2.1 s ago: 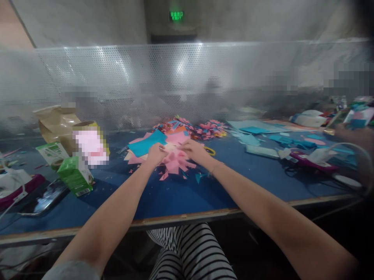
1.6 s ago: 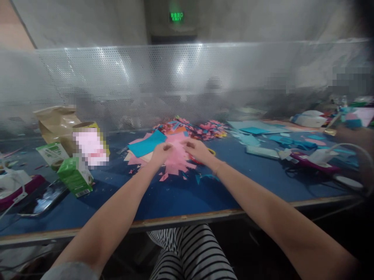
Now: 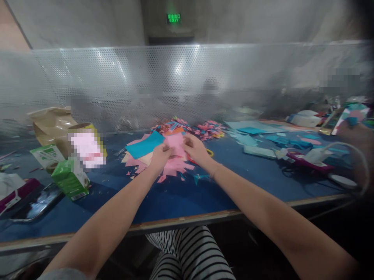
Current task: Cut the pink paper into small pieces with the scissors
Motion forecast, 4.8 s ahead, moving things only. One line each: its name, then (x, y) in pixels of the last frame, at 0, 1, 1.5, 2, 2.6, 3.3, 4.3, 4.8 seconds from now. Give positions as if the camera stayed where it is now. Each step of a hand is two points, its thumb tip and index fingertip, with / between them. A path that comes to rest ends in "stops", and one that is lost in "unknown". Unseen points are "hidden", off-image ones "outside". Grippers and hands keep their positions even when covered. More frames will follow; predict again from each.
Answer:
left hand: (176, 148)/(174, 148) (172, 150)/(172, 143) (172, 144)/(172, 145) (178, 149)/(174, 152) (176, 149)/(174, 146) (170, 143)/(171, 145) (173, 146)/(175, 144) (175, 148)/(177, 146)
right hand: (182, 146)/(182, 139) (185, 145)/(179, 137) (186, 145)/(181, 140) (181, 146)/(180, 142) (183, 144)/(182, 138) (180, 149)/(170, 142) (180, 144)/(178, 139) (180, 146)/(180, 146)

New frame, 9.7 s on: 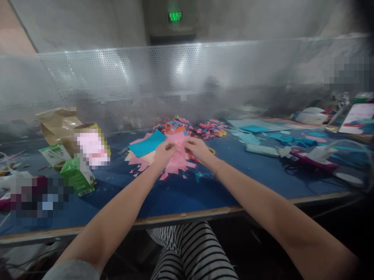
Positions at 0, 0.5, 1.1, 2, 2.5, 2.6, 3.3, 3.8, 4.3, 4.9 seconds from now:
left hand: (178, 147)/(178, 147) (181, 147)/(179, 149) (175, 145)/(176, 147) (177, 147)/(175, 146) (177, 147)/(175, 148) (176, 146)/(176, 147) (175, 145)/(176, 145) (176, 144)/(176, 145) (176, 144)/(176, 145) (171, 141)/(172, 144)

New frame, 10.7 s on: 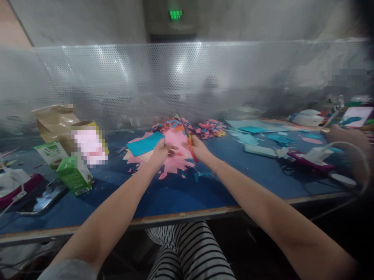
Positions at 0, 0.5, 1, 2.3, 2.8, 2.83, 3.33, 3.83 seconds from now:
pink paper sheet: (174, 143) (168, 137) stops
red and yellow scissors: (191, 145) (184, 148) hidden (183, 148) stops
left hand: (175, 143)/(170, 144) (167, 136)/(166, 140) (169, 137)/(169, 139) stops
right hand: (181, 145)/(188, 144) (178, 150)/(183, 150) unknown

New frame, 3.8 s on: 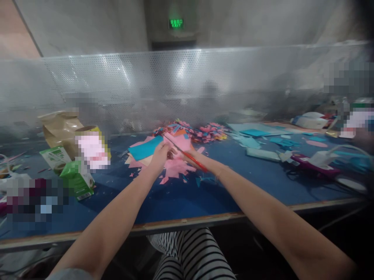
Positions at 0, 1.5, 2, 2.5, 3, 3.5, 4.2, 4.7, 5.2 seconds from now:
red and yellow scissors: (186, 154) (185, 152) (188, 149) (187, 151) (187, 154) (186, 154) (185, 153) (190, 150) (199, 161)
left hand: (171, 143)/(171, 147) (175, 146)/(175, 151) (173, 143)/(173, 148) (170, 141)/(172, 148) (169, 142)/(170, 147) (170, 143)/(171, 149) (169, 142)/(169, 148) (169, 143)/(170, 148) (178, 149)/(174, 149)

